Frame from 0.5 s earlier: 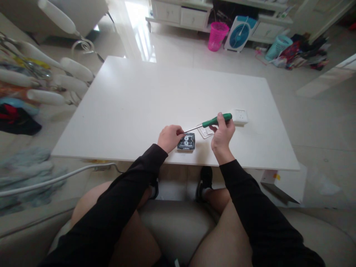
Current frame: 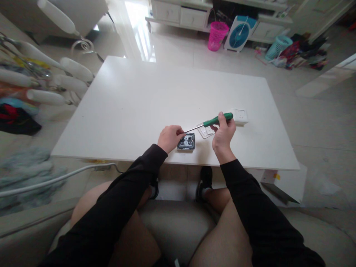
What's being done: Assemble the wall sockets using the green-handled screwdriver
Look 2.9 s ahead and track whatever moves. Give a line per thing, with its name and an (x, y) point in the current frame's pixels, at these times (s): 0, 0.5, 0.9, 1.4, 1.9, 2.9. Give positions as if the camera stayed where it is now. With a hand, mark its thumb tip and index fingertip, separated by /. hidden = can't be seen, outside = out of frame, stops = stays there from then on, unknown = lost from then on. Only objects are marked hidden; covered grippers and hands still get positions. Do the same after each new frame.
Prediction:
left hand: (184, 134)/(184, 136) (184, 135)/(185, 137) (186, 137)/(186, 137) (184, 150)/(183, 132) stops
right hand: (221, 111)/(221, 117) (218, 112)/(220, 115) (218, 111)/(220, 116) (220, 111)/(222, 116) (216, 112)/(218, 116) (211, 113)/(214, 115)

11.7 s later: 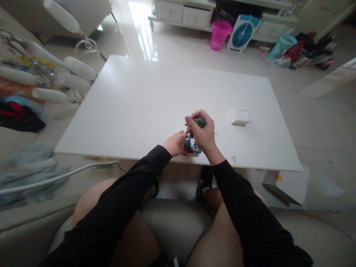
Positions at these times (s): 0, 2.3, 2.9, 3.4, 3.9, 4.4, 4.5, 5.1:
green-handled screwdriver: (197, 125) (188, 130) (190, 132) (209, 116) (187, 118) (173, 130) (173, 131) (169, 132)
small white switch rocker cover: hidden hidden hidden hidden hidden (205, 129) (205, 129) (204, 122)
left hand: (186, 155)/(191, 136) (186, 155)/(191, 138) (187, 158)/(191, 141) (193, 143)/(189, 123) (186, 126)/(185, 124) (168, 135)/(168, 135) (168, 136)/(169, 136) (180, 139)/(182, 128)
right hand: (185, 116)/(191, 122) (193, 117)/(187, 120) (185, 121)/(195, 122) (226, 103)/(220, 107) (205, 115)/(203, 117) (205, 136)/(205, 134) (204, 136)/(205, 134) (206, 126)/(210, 121)

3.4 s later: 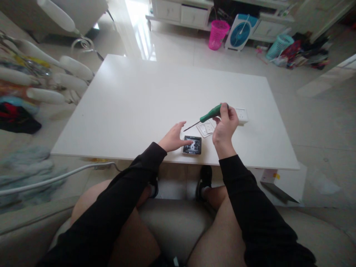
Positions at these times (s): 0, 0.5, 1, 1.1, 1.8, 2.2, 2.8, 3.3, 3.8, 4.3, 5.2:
green-handled screwdriver: (207, 116) (183, 121) (171, 130) (171, 132) (167, 135) (163, 137) stops
black-faced wall switch base: (192, 145) (192, 145) (192, 145) (192, 145) (192, 145) (191, 145) (186, 141) stops
small white switch rocker cover: hidden hidden (204, 129) (204, 129) (203, 121) (201, 121) (196, 126) (193, 130) stops
left hand: (192, 143)/(188, 123) (185, 126)/(184, 124) (167, 135)/(167, 135) (167, 136)/(168, 136) (179, 139)/(181, 128) (188, 153)/(190, 138) (183, 152)/(185, 135) (183, 154)/(184, 135) (191, 131)/(190, 132) stops
right hand: (224, 103)/(218, 107) (204, 115)/(202, 116) (204, 135)/(204, 133) (203, 135)/(204, 133) (204, 126)/(209, 121) (203, 121)/(207, 118) (198, 122)/(201, 121) (195, 124)/(197, 123) (191, 127)/(192, 123) (192, 124)/(191, 124) (195, 124)/(191, 126)

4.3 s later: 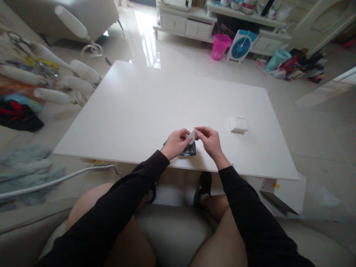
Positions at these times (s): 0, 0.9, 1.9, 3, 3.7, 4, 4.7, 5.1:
left hand: (193, 138)/(192, 138) (194, 139)/(192, 139) (195, 137)/(191, 138) (194, 137)/(192, 138) (193, 138)/(192, 139) (193, 139)/(192, 139) (188, 135)/(189, 135) (181, 159)/(183, 140)
right hand: (194, 131)/(193, 130) (197, 131)/(193, 132) (195, 134)/(199, 126) (195, 130)/(198, 131) (194, 133)/(198, 130) (194, 133)/(198, 130) (188, 141)/(190, 130) (190, 148)/(187, 138)

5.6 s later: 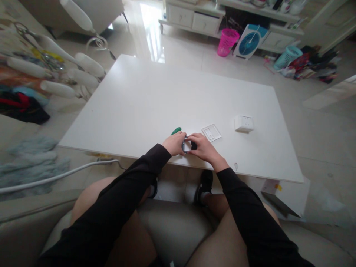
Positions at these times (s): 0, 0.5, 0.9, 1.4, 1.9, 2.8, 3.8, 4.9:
right hand: (188, 151)/(184, 143) (186, 150)/(183, 143) (186, 150)/(183, 142) (186, 150)/(184, 144) (187, 153)/(184, 144) (187, 151)/(185, 144) (186, 151)/(185, 142) (205, 142)/(208, 140)

